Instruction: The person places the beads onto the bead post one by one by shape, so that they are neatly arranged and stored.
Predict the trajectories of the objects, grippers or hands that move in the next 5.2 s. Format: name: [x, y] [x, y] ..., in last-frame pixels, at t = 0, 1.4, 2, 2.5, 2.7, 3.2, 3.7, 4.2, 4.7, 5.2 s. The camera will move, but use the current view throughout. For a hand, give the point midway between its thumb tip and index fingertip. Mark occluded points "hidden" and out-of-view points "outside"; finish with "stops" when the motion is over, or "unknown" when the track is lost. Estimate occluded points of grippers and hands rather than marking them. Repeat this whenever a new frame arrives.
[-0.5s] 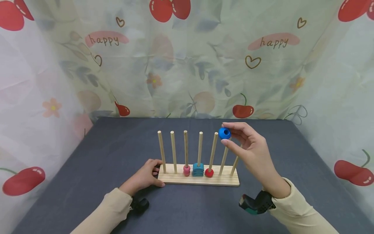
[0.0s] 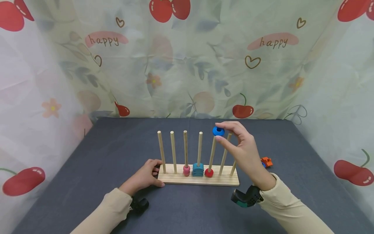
blue round bead: [219, 131] [212, 157] [210, 169] stops
right hand: [215, 131] [211, 155] [209, 165] [208, 166] [208, 166] [213, 167] [226, 178] [252, 163] [260, 154] [257, 160]

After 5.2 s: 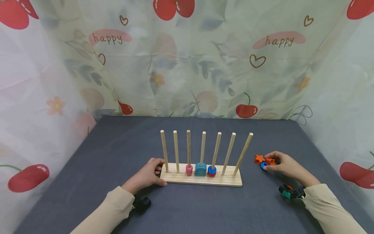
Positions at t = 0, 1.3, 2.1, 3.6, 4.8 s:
blue round bead: [264, 166] [267, 150] [261, 131] [223, 133] [217, 146]
right hand: [260, 161] [262, 150] [258, 132] [221, 134] [218, 143]

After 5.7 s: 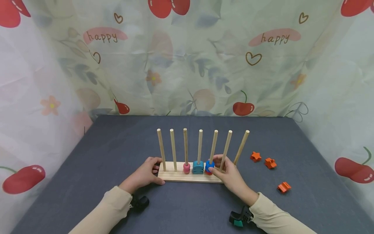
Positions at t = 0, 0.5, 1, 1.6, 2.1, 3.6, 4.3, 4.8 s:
orange star bead: [271, 163] [271, 163] [271, 163] [271, 163] [271, 163] [270, 162] [266, 140] [261, 127]
right hand: [209, 162] [209, 162] [212, 165] [229, 178] [249, 172] [264, 160] [258, 138] [257, 127]

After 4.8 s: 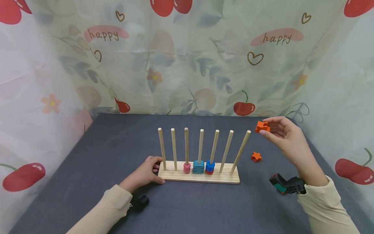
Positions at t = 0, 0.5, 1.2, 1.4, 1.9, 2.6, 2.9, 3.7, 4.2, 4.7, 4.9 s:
orange star bead: [262, 127] [253, 122] [233, 129] [232, 132] [229, 139] [225, 155] [224, 160] [222, 167] stops
right hand: [258, 127] [252, 122] [232, 128] [230, 131] [229, 139] [224, 154] [222, 160] [220, 165] stops

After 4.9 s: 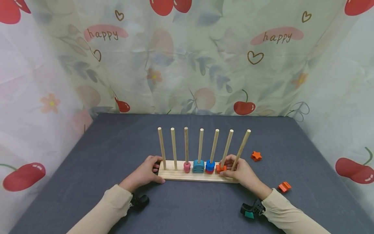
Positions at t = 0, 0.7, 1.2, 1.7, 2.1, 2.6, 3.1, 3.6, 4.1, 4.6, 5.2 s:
orange star bead: [257, 156] [257, 156] [257, 156] [257, 156] [256, 155] [256, 156] [255, 151] [256, 142] [257, 134] [255, 126] [249, 121]
right hand: [220, 167] [239, 156] [252, 147] [253, 150] [252, 154] [251, 155] [251, 149] [250, 140] [253, 133] [255, 123] [248, 120]

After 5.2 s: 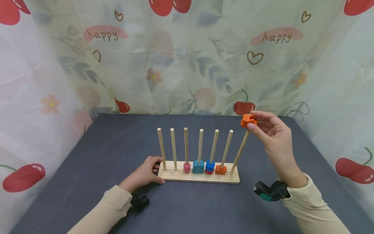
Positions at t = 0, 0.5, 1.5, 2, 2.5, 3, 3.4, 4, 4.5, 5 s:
orange star bead: [248, 121] [236, 127] [226, 150] [222, 164] stops
orange star bead: [285, 187] [285, 187] [285, 187] [285, 187] [285, 187] [285, 187] [285, 187] [285, 187] [284, 186] [274, 179]
right hand: [247, 120] [234, 124] [225, 148] [221, 162] [218, 166] [219, 164] [236, 159] [272, 169] [273, 181] [265, 172]

